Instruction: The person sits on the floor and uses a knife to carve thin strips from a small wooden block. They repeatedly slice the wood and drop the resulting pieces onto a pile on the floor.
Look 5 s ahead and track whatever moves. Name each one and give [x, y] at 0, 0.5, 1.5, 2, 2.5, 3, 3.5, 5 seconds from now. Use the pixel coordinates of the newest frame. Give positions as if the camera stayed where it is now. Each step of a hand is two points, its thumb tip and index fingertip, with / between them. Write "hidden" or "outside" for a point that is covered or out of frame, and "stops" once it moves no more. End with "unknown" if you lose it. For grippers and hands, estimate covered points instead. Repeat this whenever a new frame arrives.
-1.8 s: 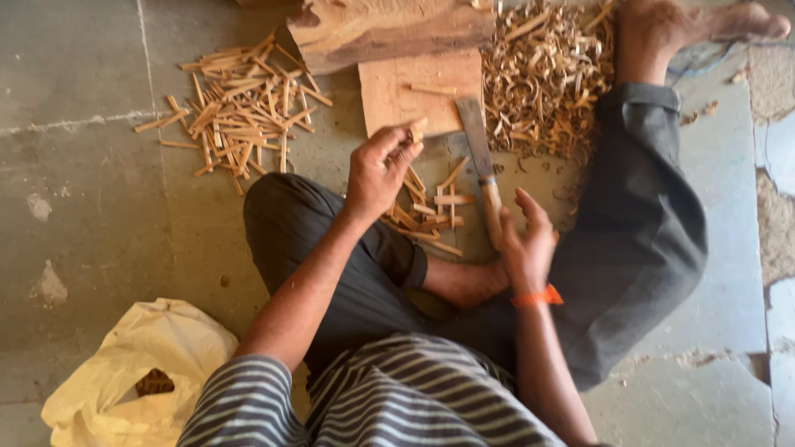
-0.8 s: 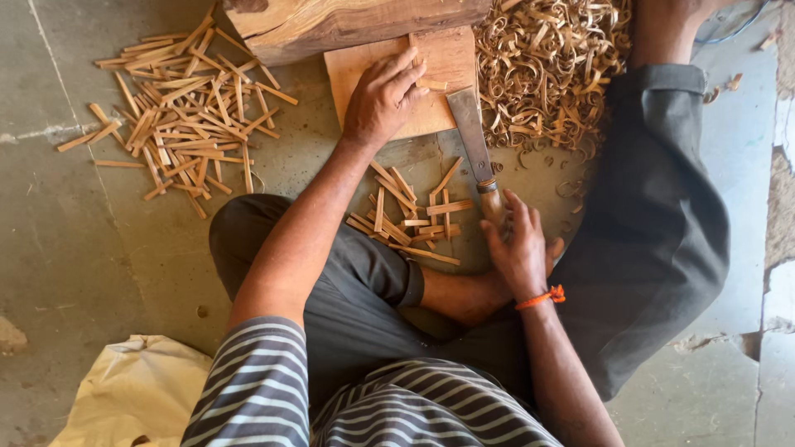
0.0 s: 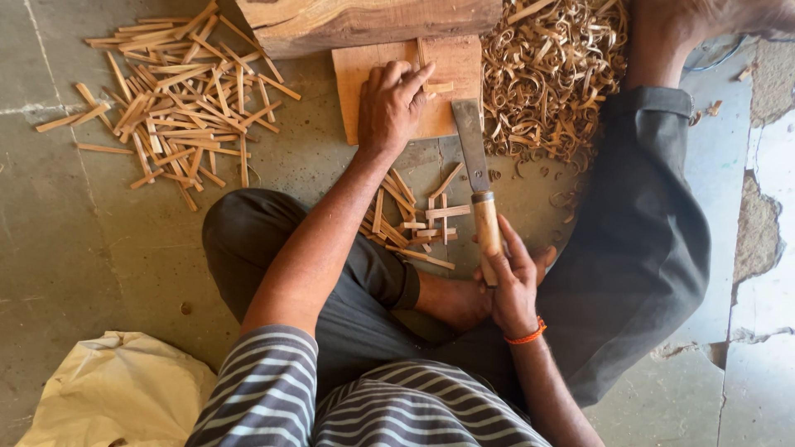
wooden-handled knife: [481, 190] [456, 183] [448, 180] [433, 129] [485, 173] [456, 178] [445, 154] [444, 134]
left hand: [429, 98]/[426, 66] [414, 95]/[424, 65] [416, 92]/[429, 91] [410, 90]/[430, 79] [431, 104]/[421, 75] [421, 92]/[429, 90] [407, 88]/[427, 86] [417, 90]/[433, 82]
right hand: [491, 248]/[500, 216] [464, 244]/[476, 213] [452, 236]/[464, 209] [443, 187]/[453, 159] [488, 236]/[502, 203] [464, 233]/[474, 206] [453, 210]/[465, 179] [448, 189]/[463, 160]

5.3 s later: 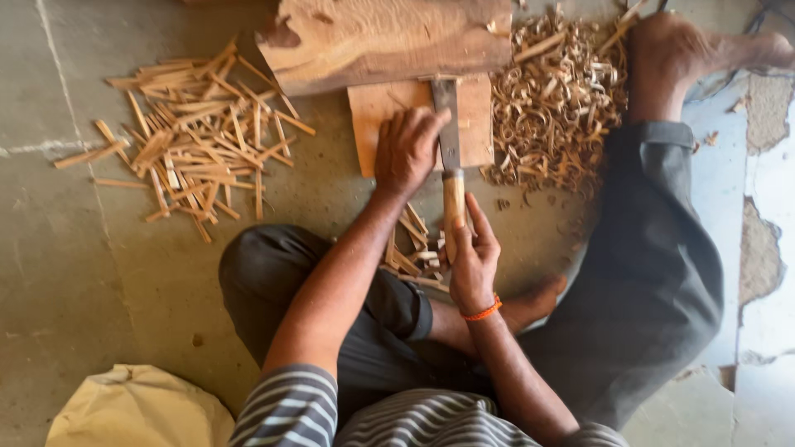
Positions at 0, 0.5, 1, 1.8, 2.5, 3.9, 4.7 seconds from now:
wooden-handled knife: [452, 168] [513, 212] [496, 228] [493, 227] [469, 198] [463, 197] [502, 227]
thin wooden strip: [442, 120] [450, 122] [444, 120] [450, 124] [439, 118] [440, 121] [327, 90]
left hand: [429, 123]/[442, 114] [438, 131]/[449, 116] [414, 131]/[426, 88] [447, 133]/[440, 116] [440, 124]/[440, 122] [430, 124]/[442, 123] [328, 109]/[315, 100]
right hand: [461, 220]/[471, 192] [518, 268]/[526, 238] [500, 283]/[509, 252] [501, 290]/[511, 254] [474, 251]/[485, 215] [470, 243]/[483, 209] [509, 283]/[518, 250]

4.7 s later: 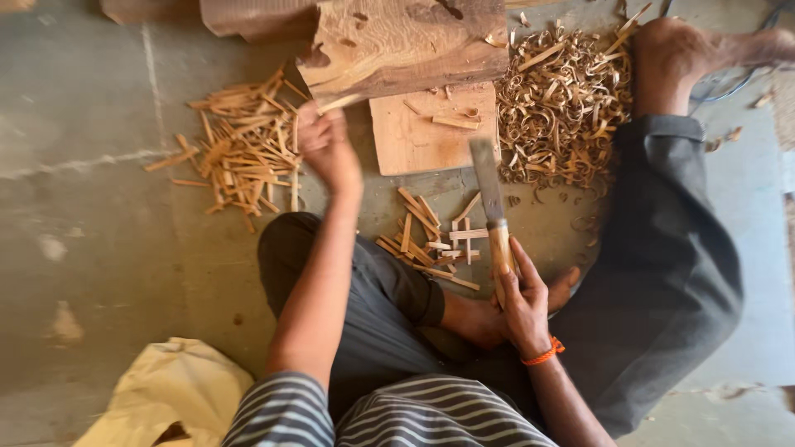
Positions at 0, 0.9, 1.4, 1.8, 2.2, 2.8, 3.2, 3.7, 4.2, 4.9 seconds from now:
thin wooden strip: hidden hidden hidden [455, 229] [433, 217] [427, 195] [417, 138] [443, 128] [447, 135] [453, 136]
left hand: [339, 119]/[329, 113] [472, 138]/[473, 125] [443, 207]/[442, 209] [443, 230]/[453, 227] [419, 227]/[419, 222] [410, 214]/[410, 200] [409, 145]/[406, 136] [444, 135]/[446, 115] [444, 142]/[442, 125] [447, 144]/[441, 136]
right hand: [505, 268]/[514, 240] [510, 263]/[517, 237] [542, 246]/[528, 233] [533, 248]/[524, 233] [527, 247]/[519, 232] [523, 249]/[515, 233] [523, 247]/[516, 233] [509, 247]/[511, 231] [507, 255]/[514, 232] [512, 263]/[524, 233]

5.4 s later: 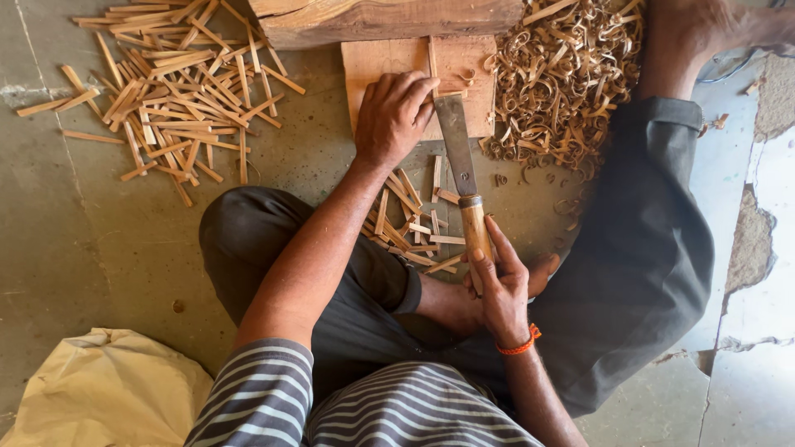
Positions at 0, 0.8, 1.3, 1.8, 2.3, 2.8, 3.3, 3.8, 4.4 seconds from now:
wooden-handled knife: [468, 194] [458, 164] [445, 139] [497, 183] [464, 197] [455, 140] [454, 156] [461, 139] [441, 145]
thin wooden strip: [442, 96] [440, 92] [446, 96] [448, 98] [448, 97] [450, 89] [446, 88] [441, 85] [360, 19]
left hand: [432, 105]/[430, 77] [423, 96]/[441, 91] [428, 97]/[441, 82] [440, 106]/[435, 84] [430, 99]/[439, 98] [431, 104]/[440, 88] [431, 96]/[438, 90] [436, 97]/[436, 80] [335, 44]/[335, 36]
right hand: [477, 255]/[488, 222] [462, 218]/[475, 182] [447, 180]/[460, 151] [498, 243]/[511, 209] [469, 254]/[480, 221] [459, 196]/[472, 165] [460, 212]/[472, 182] [474, 184]/[477, 159] [457, 205]/[465, 174]

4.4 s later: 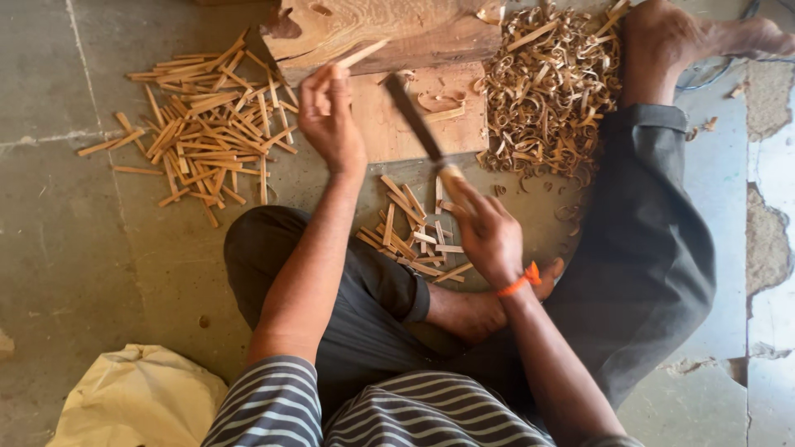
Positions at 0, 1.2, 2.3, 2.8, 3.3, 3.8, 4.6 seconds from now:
wooden-handled knife: [439, 159] [519, 154] [503, 197] [512, 200] [504, 189] [500, 195] [510, 162]
thin wooden strip: [359, 55] [404, 66] [251, 114] [225, 169] hidden hidden hidden
thin wooden strip: hidden hidden hidden hidden hidden [408, 176] [446, 95]
left hand: [339, 77]/[338, 71] [382, 86]/[375, 74] [225, 153]/[246, 150] [243, 180]/[246, 175] [399, 182]/[406, 180] [407, 184]/[410, 162] [437, 106]/[437, 94]
right hand: [459, 214]/[463, 184] [518, 205]/[535, 181] [511, 236]/[518, 215] [518, 237]/[524, 216] [511, 232]/[519, 207] [509, 236]/[515, 210] [516, 219]/[525, 190]

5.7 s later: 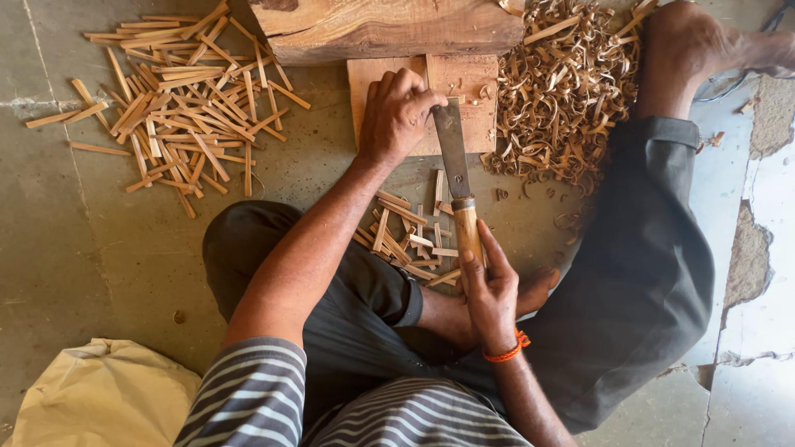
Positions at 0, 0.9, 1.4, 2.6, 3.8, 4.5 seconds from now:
wooden-handled knife: [462, 197] [521, 181] [479, 197] [462, 201] [499, 206] [463, 206]
thin wooden strip: [443, 101] [445, 105] [442, 109] [440, 106] [438, 116] [443, 109]
left hand: [428, 105]/[438, 105] [441, 111]/[445, 91] [436, 117]/[429, 106] [418, 106]/[424, 104] [429, 120]/[426, 92] [419, 116]/[427, 106]
right hand: [464, 254]/[478, 223] [511, 244]/[522, 210] [479, 257]/[495, 225] [471, 258]/[482, 228] [511, 264]/[522, 234] [474, 266]/[481, 237]

